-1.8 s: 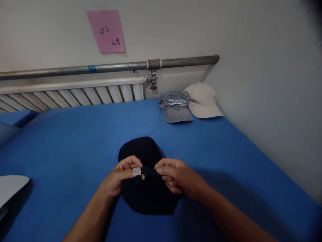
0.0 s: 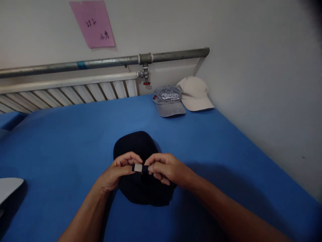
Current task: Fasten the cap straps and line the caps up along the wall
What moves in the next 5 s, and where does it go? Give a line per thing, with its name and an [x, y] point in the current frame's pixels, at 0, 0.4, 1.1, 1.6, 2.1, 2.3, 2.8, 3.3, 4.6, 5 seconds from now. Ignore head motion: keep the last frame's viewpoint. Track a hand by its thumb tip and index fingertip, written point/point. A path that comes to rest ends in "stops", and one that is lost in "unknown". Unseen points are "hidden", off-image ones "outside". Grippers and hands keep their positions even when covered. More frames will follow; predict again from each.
dark navy baseball cap: [142, 176] [141, 178] [142, 178] [142, 179] [142, 170] [143, 169] [140, 177] [138, 173] stops
left hand: [137, 169]/[141, 161] [139, 173]/[140, 164] [140, 174]/[140, 166] [141, 177]/[140, 169] [142, 178]/[141, 174] [141, 176]/[139, 172] [140, 176]/[142, 171] [140, 187]/[140, 186] [129, 190]/[130, 192] [133, 191]/[134, 192]
right hand: [148, 168]/[146, 169] [146, 172]/[146, 167] [148, 173]/[147, 167] [155, 177]/[147, 170] [151, 176]/[149, 179] [152, 175]/[150, 179] [146, 182]/[142, 177] [147, 178]/[144, 181] [142, 183]/[136, 173] [142, 188]/[138, 185]

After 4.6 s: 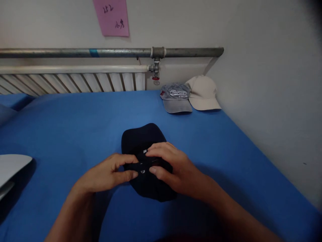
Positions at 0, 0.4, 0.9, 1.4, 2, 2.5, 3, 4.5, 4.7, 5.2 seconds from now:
left hand: [138, 174]/[138, 177] [141, 176]/[142, 177] [139, 179]/[145, 178] [143, 163]/[148, 155] [146, 165]/[149, 153] [146, 164]/[147, 151] [146, 163]/[147, 150] [145, 164]/[145, 154] stops
right hand: [152, 169]/[146, 159] [149, 174]/[146, 171] [150, 175]/[151, 177] [152, 169]/[155, 172] [154, 168]/[155, 173] [153, 168]/[154, 173] [151, 166]/[151, 170] [155, 161]/[151, 161] [157, 166]/[150, 156] [152, 168]/[149, 166]

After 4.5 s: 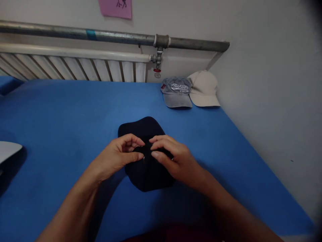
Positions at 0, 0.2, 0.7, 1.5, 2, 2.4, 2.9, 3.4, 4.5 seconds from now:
dark navy baseball cap: [147, 153] [147, 153] [147, 154] [146, 156] [147, 156] [151, 154] [151, 155] [153, 156] [154, 160]
left hand: [144, 155]/[144, 145] [143, 154]/[143, 145] [143, 155]/[143, 146] [145, 163]/[145, 151] [147, 165]/[148, 154] [146, 160]/[148, 156] [152, 171]/[149, 173] [151, 174]/[148, 173] [143, 179]/[146, 179]
right hand: [154, 153]/[150, 152] [156, 158]/[149, 148] [151, 159]/[147, 158] [149, 162]/[152, 163] [149, 165]/[153, 165] [158, 161]/[155, 160] [158, 168]/[159, 168] [159, 169]/[159, 171] [170, 172]/[177, 174]

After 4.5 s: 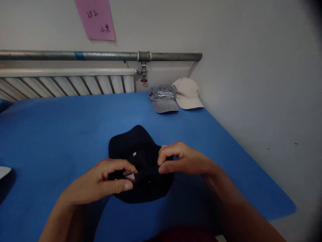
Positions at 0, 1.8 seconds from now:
dark navy baseball cap: [142, 163] [131, 164]
right hand: [157, 172]/[163, 173] [154, 137]/[159, 143]

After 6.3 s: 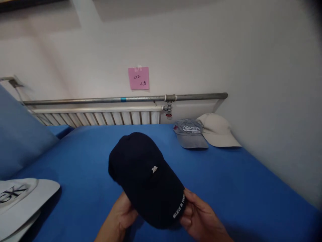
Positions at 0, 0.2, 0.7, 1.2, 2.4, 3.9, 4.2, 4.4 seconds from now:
dark navy baseball cap: [145, 176] [158, 161] [157, 157] [162, 133] stops
white cap with CK logo: [18, 200] [18, 200] [18, 200] [18, 200] [18, 200] [18, 200] [18, 200] outside
right hand: [184, 189]/[185, 196] [189, 181]/[189, 185] [180, 179]/[176, 182] [180, 181]/[172, 183] [174, 190]/[168, 188] [161, 205]/[159, 205] [161, 208]/[159, 208] [161, 209]/[159, 209]

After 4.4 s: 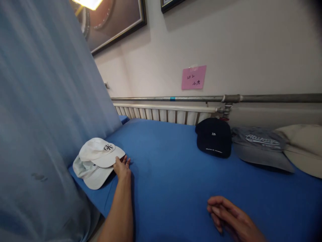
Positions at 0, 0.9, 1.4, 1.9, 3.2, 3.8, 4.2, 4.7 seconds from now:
white cap with CK logo: [101, 152] [219, 190] [226, 188] [224, 189] [222, 197] [222, 198] [222, 200] [223, 201]
left hand: [118, 155]/[118, 154] [186, 158]/[183, 152] [209, 196]/[214, 193] [195, 176]/[194, 175] [207, 195]/[207, 197] [208, 195]/[205, 197] [209, 198]/[206, 201] [210, 199]/[204, 204]
right hand: [211, 202]/[207, 203] [247, 199]/[247, 198] [241, 196]/[243, 198] [256, 232]/[250, 218] [234, 204]/[234, 218] [223, 209]/[224, 216] [223, 213]/[222, 219] [224, 214]/[226, 221]

